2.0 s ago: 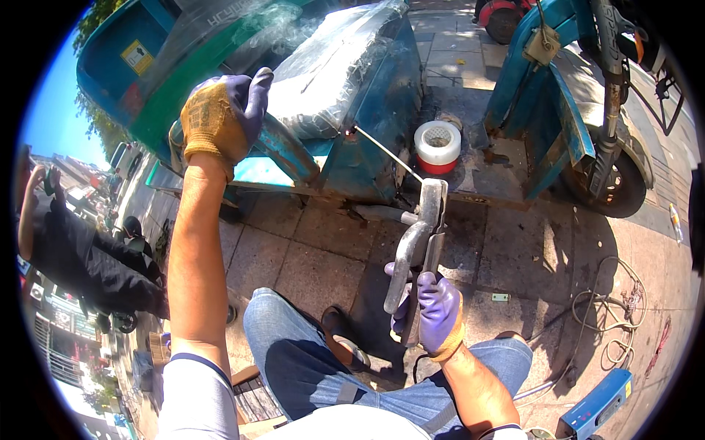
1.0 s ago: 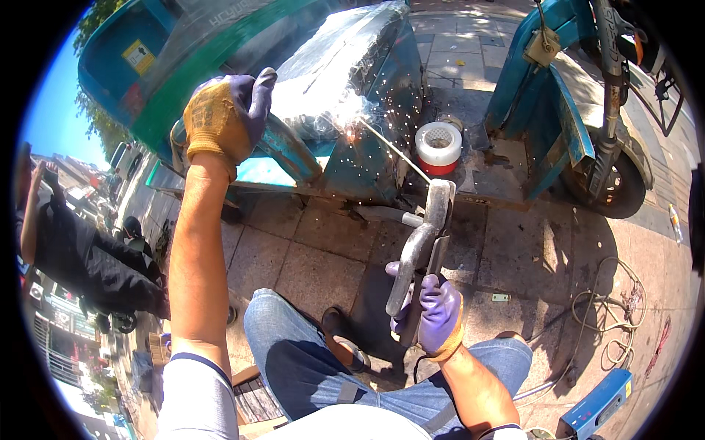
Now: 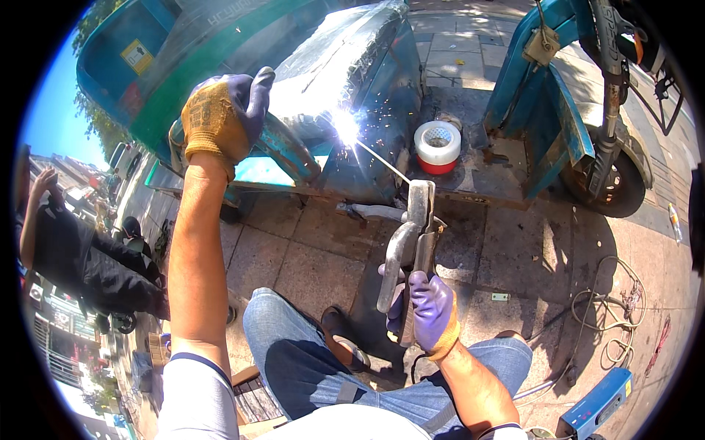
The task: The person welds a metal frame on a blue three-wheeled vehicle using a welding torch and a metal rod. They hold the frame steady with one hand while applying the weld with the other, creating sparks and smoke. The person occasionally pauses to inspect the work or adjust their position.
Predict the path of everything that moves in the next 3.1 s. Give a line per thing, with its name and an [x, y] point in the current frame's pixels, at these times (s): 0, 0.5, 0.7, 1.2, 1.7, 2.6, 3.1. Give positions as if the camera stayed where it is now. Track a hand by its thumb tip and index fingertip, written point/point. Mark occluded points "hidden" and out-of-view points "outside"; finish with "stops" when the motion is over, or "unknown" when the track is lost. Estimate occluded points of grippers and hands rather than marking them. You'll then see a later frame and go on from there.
welding electrode holder with rod: [411, 244] [420, 245] [420, 246] [418, 247] [415, 244] [418, 243] [435, 241]
right hand: [413, 276]/[405, 295] [412, 286]/[403, 302] [414, 282]/[404, 300] [413, 284]/[412, 299] [411, 280]/[404, 290] [419, 275]/[409, 295] [428, 275]/[406, 267]

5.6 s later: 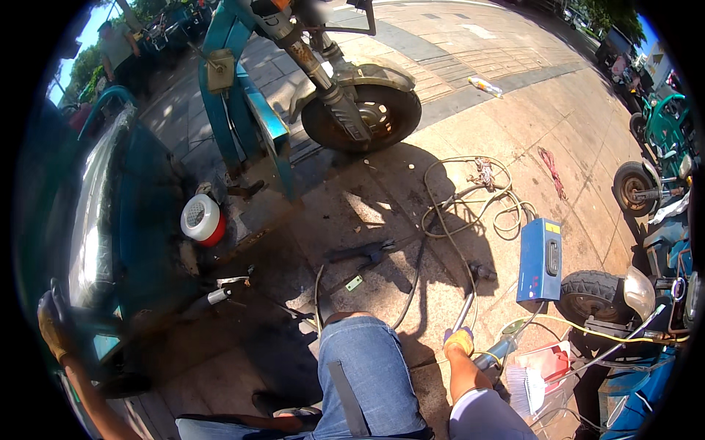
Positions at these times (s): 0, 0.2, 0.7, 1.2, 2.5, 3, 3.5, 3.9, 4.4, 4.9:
ball-peen hammer: [466, 306] [463, 308] [478, 312] [368, 202] [155, 301] [274, 267] [463, 306] [451, 297] hidden hidden
left hand: [53, 291]/[48, 285] [61, 278]/[62, 285] [66, 274]/[69, 292] [62, 270]/[69, 292] [61, 270]/[68, 295] [60, 272]/[65, 293] [60, 294]/[54, 287] [53, 301]/[51, 290] [55, 277]/[63, 304] [59, 275]/[63, 301]
right hand: [452, 331]/[458, 337] [459, 339]/[462, 342] [478, 329]/[477, 340] [388, 266]/[373, 295] [208, 316]/[222, 347] [321, 313]/[311, 341] [455, 324]/[452, 329] [433, 324]/[440, 323] [364, 245]/[361, 255] [375, 243]/[368, 248]

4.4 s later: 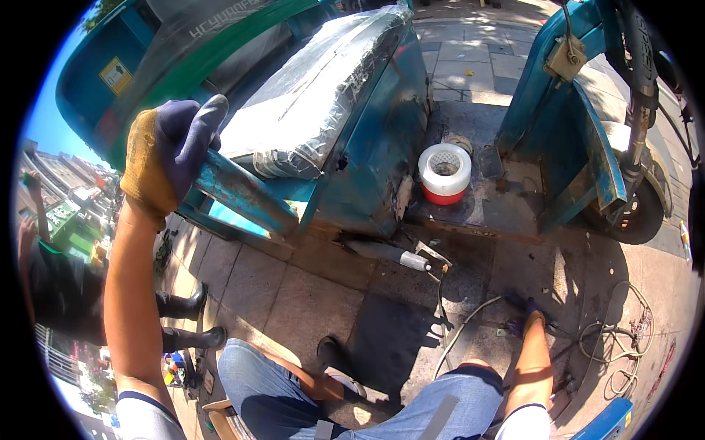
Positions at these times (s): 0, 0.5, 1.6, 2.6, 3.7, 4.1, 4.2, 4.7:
welding electrode holder with rod: [528, 309] [535, 313] [414, 365] [387, 366] [386, 365] [383, 356] [388, 357] [393, 357]
left hand: [211, 110]/[200, 148] [221, 112]/[203, 145] [224, 95]/[208, 128] [214, 92]/[205, 126] [212, 90]/[205, 125] [212, 92]/[204, 126] [215, 92]/[205, 127] [212, 92]/[202, 118]
right hand: [527, 299]/[517, 304] [534, 302]/[526, 302] [448, 355]/[465, 320] [416, 325]/[388, 358] [417, 326]/[385, 350] [412, 324]/[386, 346] stops

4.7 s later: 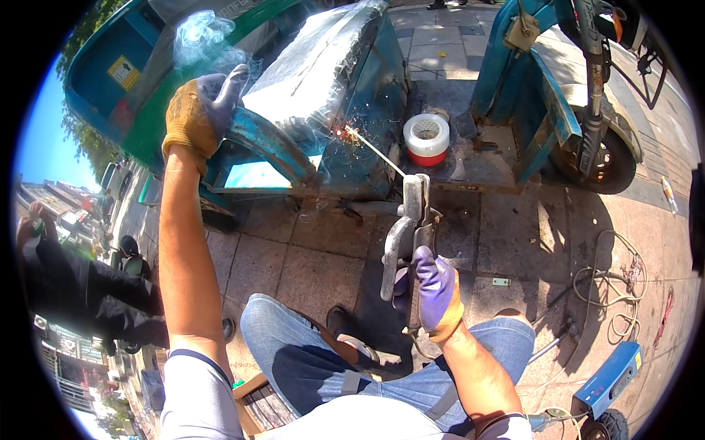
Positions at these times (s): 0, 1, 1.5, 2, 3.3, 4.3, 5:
right hand: [422, 248]/[398, 273] [428, 249]/[396, 258] [421, 250]/[398, 272] [413, 252]/[395, 273] [422, 245]/[397, 270] [416, 246]/[396, 272] [417, 246]/[391, 263]

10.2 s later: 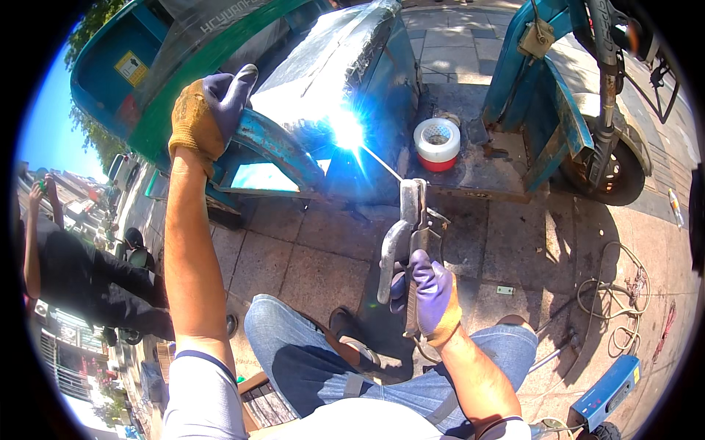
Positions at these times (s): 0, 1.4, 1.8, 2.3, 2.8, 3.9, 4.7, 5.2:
welding electrode holder with rod: [409, 240] [409, 242] [420, 243] [427, 239] [412, 230] [419, 228] [408, 229] [427, 228]
right hand: [420, 251]/[395, 273] [420, 265]/[401, 279] [432, 258]/[399, 265] [437, 251]/[408, 283] [423, 244]/[394, 261] [433, 242]/[395, 253] [418, 240]/[390, 261] [445, 229]/[393, 249]

